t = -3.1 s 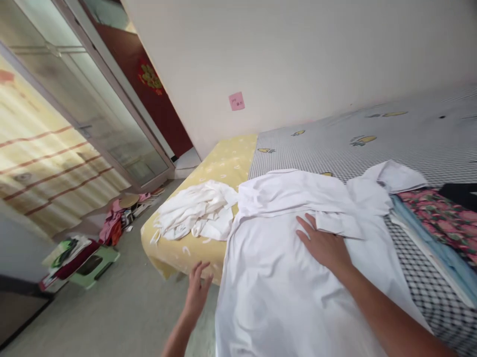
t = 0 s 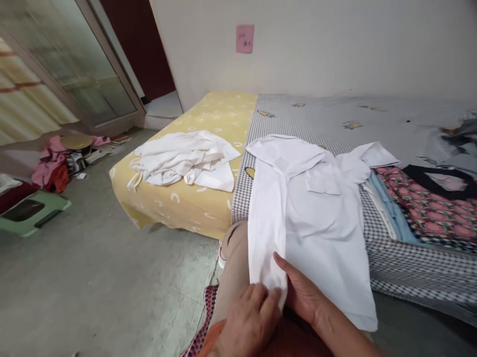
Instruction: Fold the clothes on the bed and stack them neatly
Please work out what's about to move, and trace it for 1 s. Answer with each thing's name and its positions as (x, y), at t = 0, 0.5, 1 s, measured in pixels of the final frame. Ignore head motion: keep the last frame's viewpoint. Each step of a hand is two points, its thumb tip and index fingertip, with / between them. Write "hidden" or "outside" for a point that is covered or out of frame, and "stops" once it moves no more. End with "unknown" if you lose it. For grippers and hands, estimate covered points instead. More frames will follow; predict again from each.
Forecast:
white long-sleeved shirt: (309, 216) (312, 209) (313, 205)
left hand: (271, 306)/(279, 294) (238, 300)/(246, 289) (251, 312)/(258, 312)
right hand: (271, 253)/(261, 256) (271, 265)/(269, 260) (271, 266)/(265, 260)

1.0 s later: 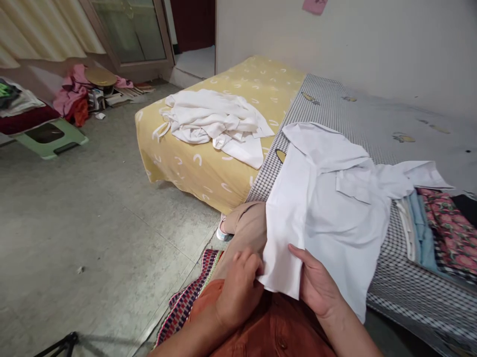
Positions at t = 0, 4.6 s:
white long-sleeved shirt: (335, 203) (327, 184)
left hand: (252, 277)/(261, 278) (291, 203)/(293, 184)
right hand: (285, 244)/(276, 239) (279, 140)/(284, 137)

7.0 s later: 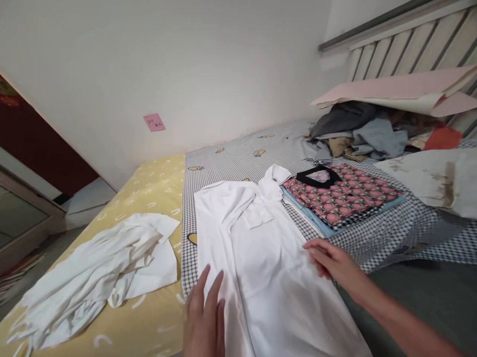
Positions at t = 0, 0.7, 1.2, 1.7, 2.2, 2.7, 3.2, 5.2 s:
white long-sleeved shirt: (257, 258) (252, 241) (246, 236) (241, 238) (234, 238) (246, 237) (246, 241) hidden
left hand: (213, 303)/(219, 274) (231, 235)/(222, 222) (231, 235)/(223, 223) (234, 235)/(226, 222) (236, 234)/(227, 222) (236, 234)/(225, 222) (231, 233)/(223, 223) (226, 232)/(222, 220)
right hand: (306, 248)/(304, 246) (258, 212)/(262, 205) (296, 140)/(298, 140) (247, 143)/(250, 135) (188, 167)/(182, 165) (235, 195)/(229, 197) (219, 217)/(216, 211) unknown

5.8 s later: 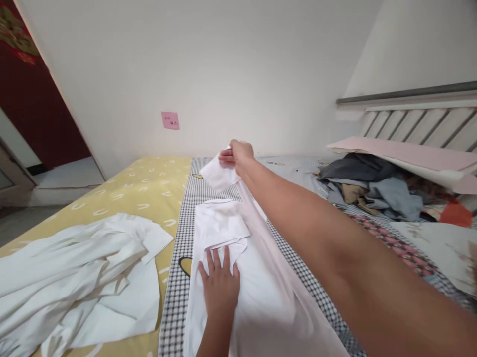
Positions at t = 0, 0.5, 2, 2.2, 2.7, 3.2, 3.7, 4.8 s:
white long-sleeved shirt: (246, 273) (234, 250) hidden (243, 322) (241, 317) (240, 322) (249, 328) (244, 348)
left hand: (230, 265)/(226, 247) (229, 275)/(230, 259) unknown
right hand: (230, 145)/(229, 145) (157, 211)/(175, 192) outside outside (310, 352)/(297, 339) outside outside outside

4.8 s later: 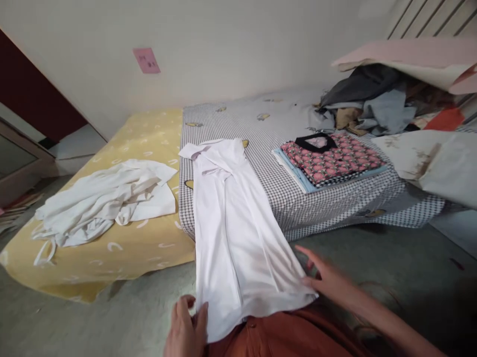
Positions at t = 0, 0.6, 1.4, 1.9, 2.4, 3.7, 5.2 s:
white long-sleeved shirt: (233, 223) (234, 210) (232, 210) (232, 197) (235, 194) (244, 198) (226, 183)
left hand: (199, 302)/(196, 305) (241, 280)/(246, 277) unknown
right hand: (305, 276)/(296, 248) (282, 278)/(279, 280) (263, 185)/(254, 188) (260, 171)/(256, 172) (260, 170)/(257, 170) (262, 168)/(259, 167) (260, 171)/(256, 172)

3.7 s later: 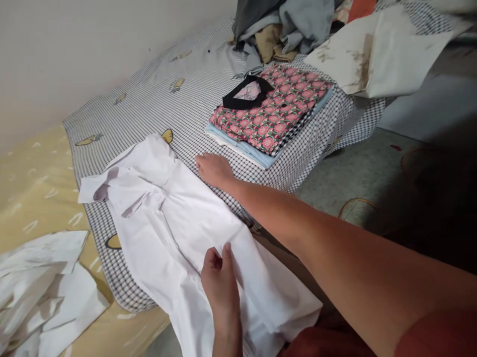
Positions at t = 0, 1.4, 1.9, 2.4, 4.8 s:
white long-sleeved shirt: (190, 233) (147, 235) (147, 235) (158, 210) (146, 213)
right hand: (201, 166)/(198, 165) (201, 170)/(199, 172) (147, 183)/(135, 177) (158, 189)/(145, 181) unknown

